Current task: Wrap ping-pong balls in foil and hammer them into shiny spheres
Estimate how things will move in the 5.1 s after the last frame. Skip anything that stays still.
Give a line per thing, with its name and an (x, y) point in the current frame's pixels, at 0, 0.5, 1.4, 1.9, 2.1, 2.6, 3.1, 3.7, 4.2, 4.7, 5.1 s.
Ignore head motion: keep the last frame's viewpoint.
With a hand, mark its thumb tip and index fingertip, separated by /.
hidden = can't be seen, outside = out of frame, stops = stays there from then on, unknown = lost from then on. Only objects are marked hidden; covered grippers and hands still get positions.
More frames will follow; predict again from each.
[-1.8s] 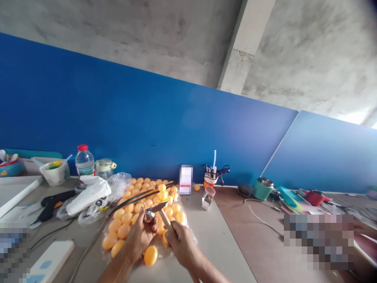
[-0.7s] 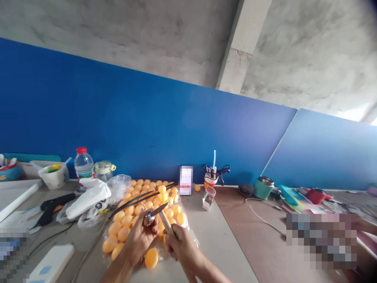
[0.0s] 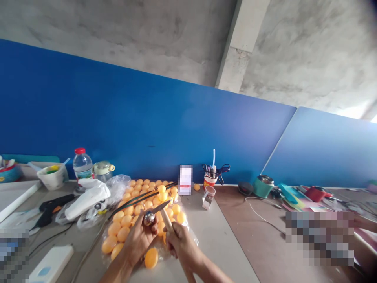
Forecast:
wooden-handled hammer: (176, 240) (174, 241) (176, 239) (176, 238) (173, 241) (179, 242) (176, 247) (197, 222) (205, 225) (201, 228) (204, 234)
left hand: (150, 211)/(149, 218) (152, 214)/(151, 210) (150, 214)/(151, 207) (150, 212)/(150, 210) (150, 213)/(148, 208) (144, 210)/(150, 210) (146, 208)/(151, 213) (151, 215)/(153, 209) (148, 212)/(147, 214) stops
right hand: (165, 233)/(166, 235) (164, 235)/(167, 239) (164, 229)/(168, 237) (167, 226)/(170, 236) (166, 227)/(170, 237) (167, 227)/(169, 239) (164, 230)/(169, 243) (187, 212)/(185, 211) (196, 214)/(194, 213) (191, 214)/(187, 213) (167, 254)/(164, 262)

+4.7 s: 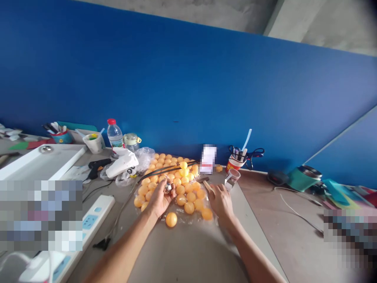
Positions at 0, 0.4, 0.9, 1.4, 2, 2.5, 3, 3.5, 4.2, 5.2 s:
shiny foil-wrapped ball: (168, 187) (168, 188) (170, 189) (171, 186) (173, 183) (173, 184) (176, 184) stops
wooden-handled hammer: (221, 204) (225, 211) stops
left hand: (169, 179)/(170, 182) (168, 178)/(169, 182) (170, 179)/(172, 184) (169, 179)/(172, 181) (172, 183)/(174, 178) (178, 188)/(175, 179) (176, 185)/(176, 178) (179, 186)/(181, 181) (179, 186)/(182, 181) (179, 188)/(182, 184)
right hand: (212, 191)/(208, 189) (188, 219)/(185, 224) (185, 208)/(183, 210) (187, 204)/(186, 208) (195, 190)/(194, 195) (185, 187)/(185, 188) (184, 189)/(186, 190) stops

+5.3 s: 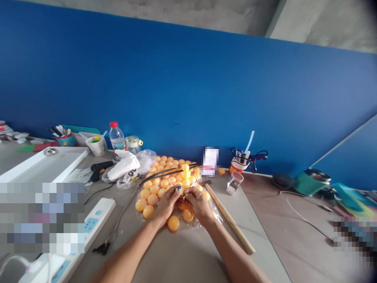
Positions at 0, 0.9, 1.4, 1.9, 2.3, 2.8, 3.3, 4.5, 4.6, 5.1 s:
shiny foil-wrapped ball: (179, 189) (179, 191) (177, 187) (173, 189) (171, 188) (171, 188) (172, 190) (176, 194) stops
wooden-handled hammer: (228, 216) (228, 216) (228, 216) (228, 216) (228, 216) (227, 213) (228, 214) (217, 210) stops
left hand: (181, 191)/(183, 188) (181, 191)/(184, 188) (177, 186)/(179, 183) (179, 190)/(178, 182) (175, 187)/(176, 183) (172, 185)/(173, 182) (180, 193)/(178, 186) (179, 198)/(179, 189) stops
right hand: (184, 194)/(186, 194) (184, 193)/(187, 194) (190, 189)/(191, 190) (194, 188)/(195, 188) (204, 183)/(203, 183) (214, 196)/(216, 198) (214, 196)/(214, 197) (199, 199)/(196, 202) (200, 197)/(195, 200) (197, 199)/(192, 201)

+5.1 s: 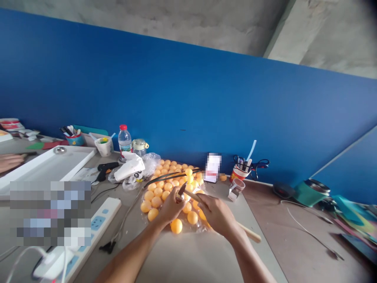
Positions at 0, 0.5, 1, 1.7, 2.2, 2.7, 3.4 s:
wooden-handled hammer: (219, 214) (218, 212) (220, 214) (233, 213) (234, 212) (231, 211) (230, 211)
left hand: (184, 200)/(182, 191) (183, 197)/(180, 188) (182, 196)/(180, 189) (184, 194)/(181, 189) (176, 187)/(179, 189) (175, 185)/(179, 189) (183, 193)/(180, 190)
right hand: (201, 202)/(197, 204) (201, 200)/(197, 202) (202, 202)/(199, 205) (213, 195)/(209, 190) (216, 194)/(212, 192) (214, 196)/(211, 197) (212, 197)/(211, 199)

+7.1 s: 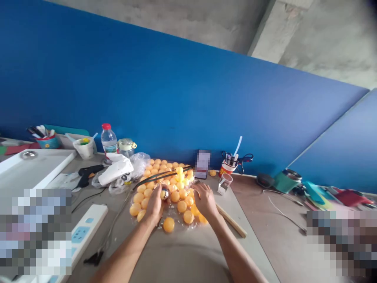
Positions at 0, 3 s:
right hand: (198, 192)/(192, 188) (177, 215)/(172, 210)

